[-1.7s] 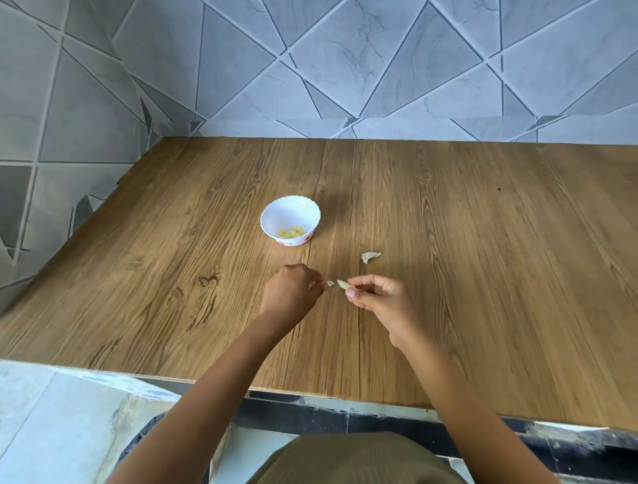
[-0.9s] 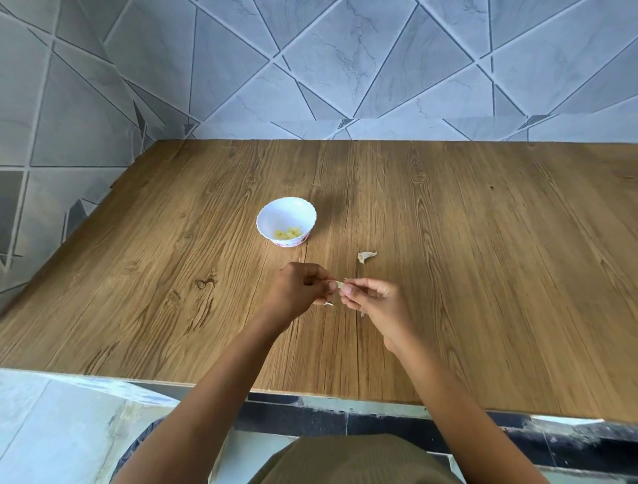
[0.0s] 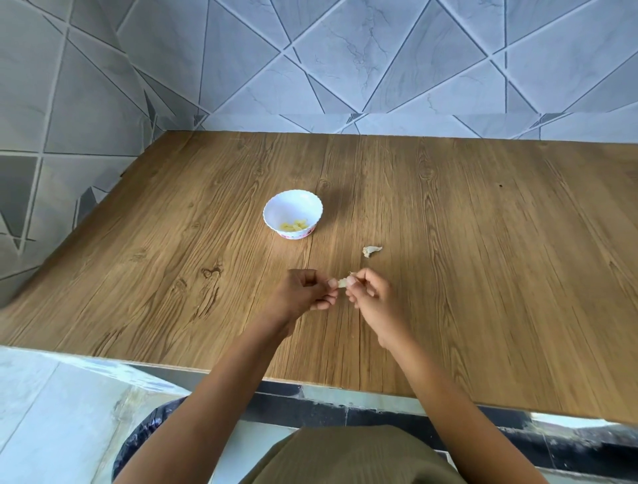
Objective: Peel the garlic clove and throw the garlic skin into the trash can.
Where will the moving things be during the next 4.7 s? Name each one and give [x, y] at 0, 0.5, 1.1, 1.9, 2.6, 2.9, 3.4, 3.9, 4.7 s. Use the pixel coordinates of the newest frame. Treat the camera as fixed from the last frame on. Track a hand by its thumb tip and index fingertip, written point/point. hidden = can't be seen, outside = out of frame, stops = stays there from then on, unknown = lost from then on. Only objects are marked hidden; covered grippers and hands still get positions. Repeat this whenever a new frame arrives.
slender garlic clove: [343, 282] [335, 281] [339, 277] [340, 272] [331, 275] [331, 278] [324, 285] [294, 267] [281, 263]
left hand: [337, 282]/[339, 288] [332, 286]/[335, 275] [333, 276]/[336, 277] [336, 271]/[342, 274] [322, 271]/[329, 274] [326, 274]/[328, 275] [321, 290]/[323, 283] [294, 269]/[289, 269] [331, 288]/[339, 284]
right hand: [348, 279]/[346, 288] [349, 281]/[349, 281] [341, 281]/[339, 273] [344, 279]/[345, 267] [334, 286]/[342, 275] [334, 285]/[337, 279] [330, 286]/[339, 275] [359, 296]/[373, 271] [380, 289]/[386, 268]

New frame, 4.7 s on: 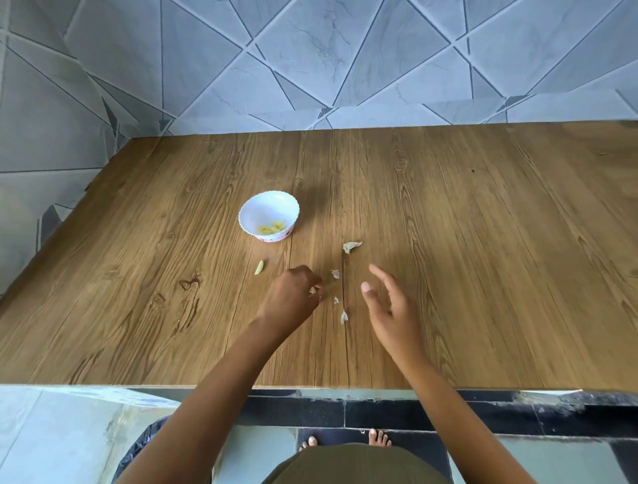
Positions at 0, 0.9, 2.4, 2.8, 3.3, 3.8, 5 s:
papery garlic skin scraps: [339, 299] [339, 299] [361, 300] [374, 298] [364, 299] [358, 297] [227, 339]
left hand: [315, 288]/[322, 283] [335, 262]/[347, 263] [359, 286]/[370, 284] [321, 296]/[330, 292] [334, 275]/[347, 273] [350, 278]/[364, 278] [154, 391]/[140, 369]
right hand: [362, 285]/[367, 264] [380, 271]/[361, 265] [364, 280]/[353, 276] [378, 278]/[365, 271] [370, 279]/[356, 275] [361, 277]/[348, 273] [216, 318]/[192, 331]

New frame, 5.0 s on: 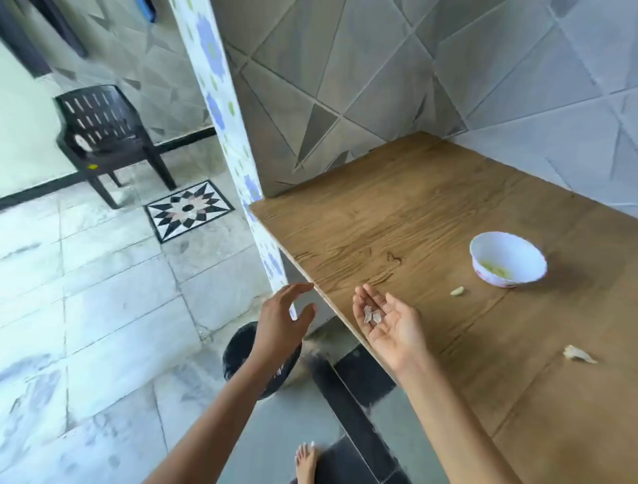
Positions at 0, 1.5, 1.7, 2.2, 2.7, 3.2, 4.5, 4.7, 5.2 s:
unpeeled white garlic piece: [577, 353] [577, 353] [577, 353] [577, 353] [577, 353] [577, 353] [577, 353] [577, 353] [541, 335]
left hand: [314, 306]/[316, 286] [245, 350]/[249, 344] [244, 355]/[247, 353] [233, 360]/[230, 356] [205, 325]/[197, 312] [231, 296]/[225, 269] [465, 243]/[475, 250] [465, 250]/[472, 254] [540, 332]/[547, 324]
right hand: [381, 294]/[363, 289] [261, 346]/[253, 356] [256, 343]/[247, 353] [252, 352]/[252, 354] [222, 317]/[229, 305] [285, 305]/[301, 281] [508, 362]/[553, 357] [507, 362]/[551, 356] [514, 367]/[554, 355]

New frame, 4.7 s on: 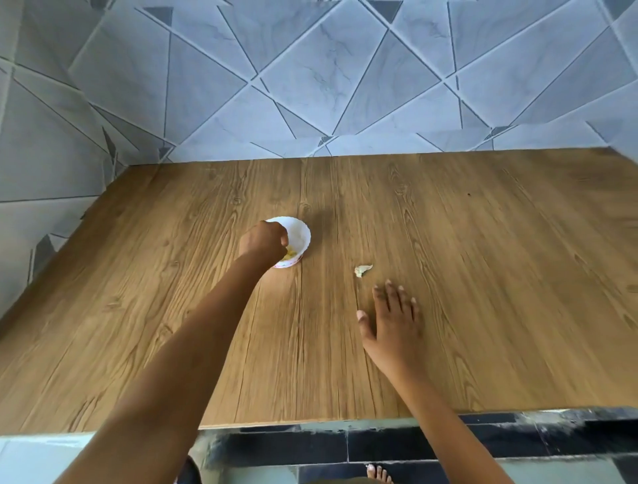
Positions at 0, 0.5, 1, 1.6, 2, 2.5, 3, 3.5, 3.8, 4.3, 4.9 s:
small garlic clove: hidden hidden hidden hidden hidden hidden [346, 257] [325, 288] [319, 304] [319, 327] [322, 326]
left hand: [278, 244]/[284, 242] [363, 268]/[362, 258] [363, 263]/[369, 262] [359, 270]/[365, 261] [364, 268]/[361, 263] [356, 267]/[355, 264] [346, 264]/[341, 264] [324, 290]/[324, 286] [317, 307]/[320, 302] [317, 325]/[321, 325] [318, 327]/[320, 320]
right hand: [362, 308]/[379, 280] [368, 307]/[379, 277] [376, 270]/[373, 257] [360, 268]/[371, 244] [365, 267]/[364, 258] [361, 268]/[362, 263] [366, 261]/[364, 257] [363, 267]/[366, 253] [365, 281]/[368, 266] [340, 319]/[348, 290] [345, 318]/[347, 298]

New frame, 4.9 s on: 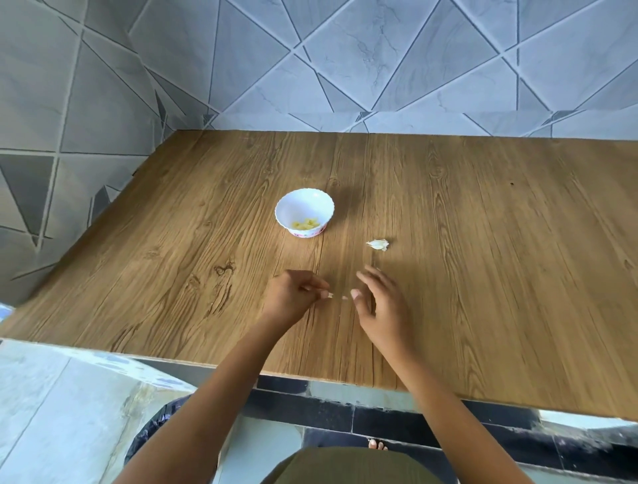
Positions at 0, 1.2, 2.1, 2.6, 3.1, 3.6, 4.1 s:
small garlic clove: [330, 294] [340, 281] [335, 283] [331, 279] [337, 278] stops
left hand: [326, 294]/[329, 288] [333, 278]/[332, 280] [323, 278]/[328, 290] [325, 278]/[325, 285] [327, 279]/[333, 284] [327, 281]/[330, 287] [330, 285]/[333, 283]
right hand: [354, 290]/[359, 272] [339, 287]/[337, 290] [346, 287]/[342, 290] [339, 284]/[334, 279] [340, 282]/[336, 282] [336, 280]/[334, 284] [342, 283]/[343, 284]

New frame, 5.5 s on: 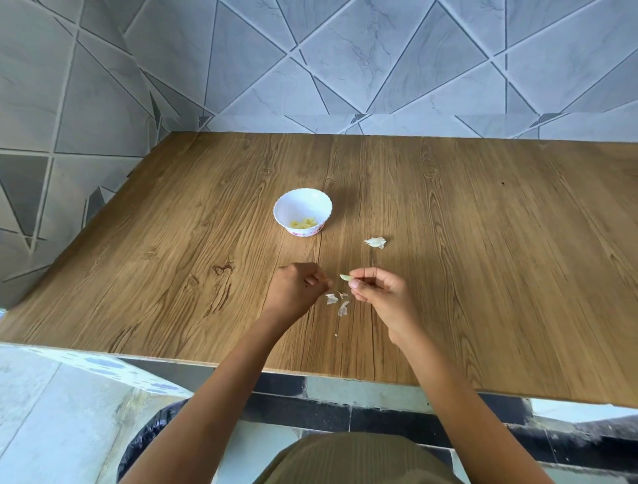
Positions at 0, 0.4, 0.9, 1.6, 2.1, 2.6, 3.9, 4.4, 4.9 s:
small garlic clove: [345, 277] [344, 278] [321, 271] [282, 259] stops
papery garlic skin scraps: [339, 303] [339, 303] [339, 303] [333, 303] hidden hidden [398, 302] [391, 303] [390, 306]
left hand: [326, 285]/[324, 283] [324, 278]/[329, 272] [317, 275]/[315, 271] [328, 293]/[339, 286] [344, 294]/[349, 294] [374, 297]/[388, 298] [353, 294]/[351, 286] [376, 288]/[377, 282] [344, 326]/[345, 323]
right hand: [349, 284]/[350, 276] [348, 284]/[349, 277] [350, 284]/[346, 272] [361, 307]/[366, 290] [377, 295]/[375, 278] [381, 278]/[372, 280] [390, 277]/[369, 271] [380, 280]/[368, 275] [384, 282]/[366, 277]

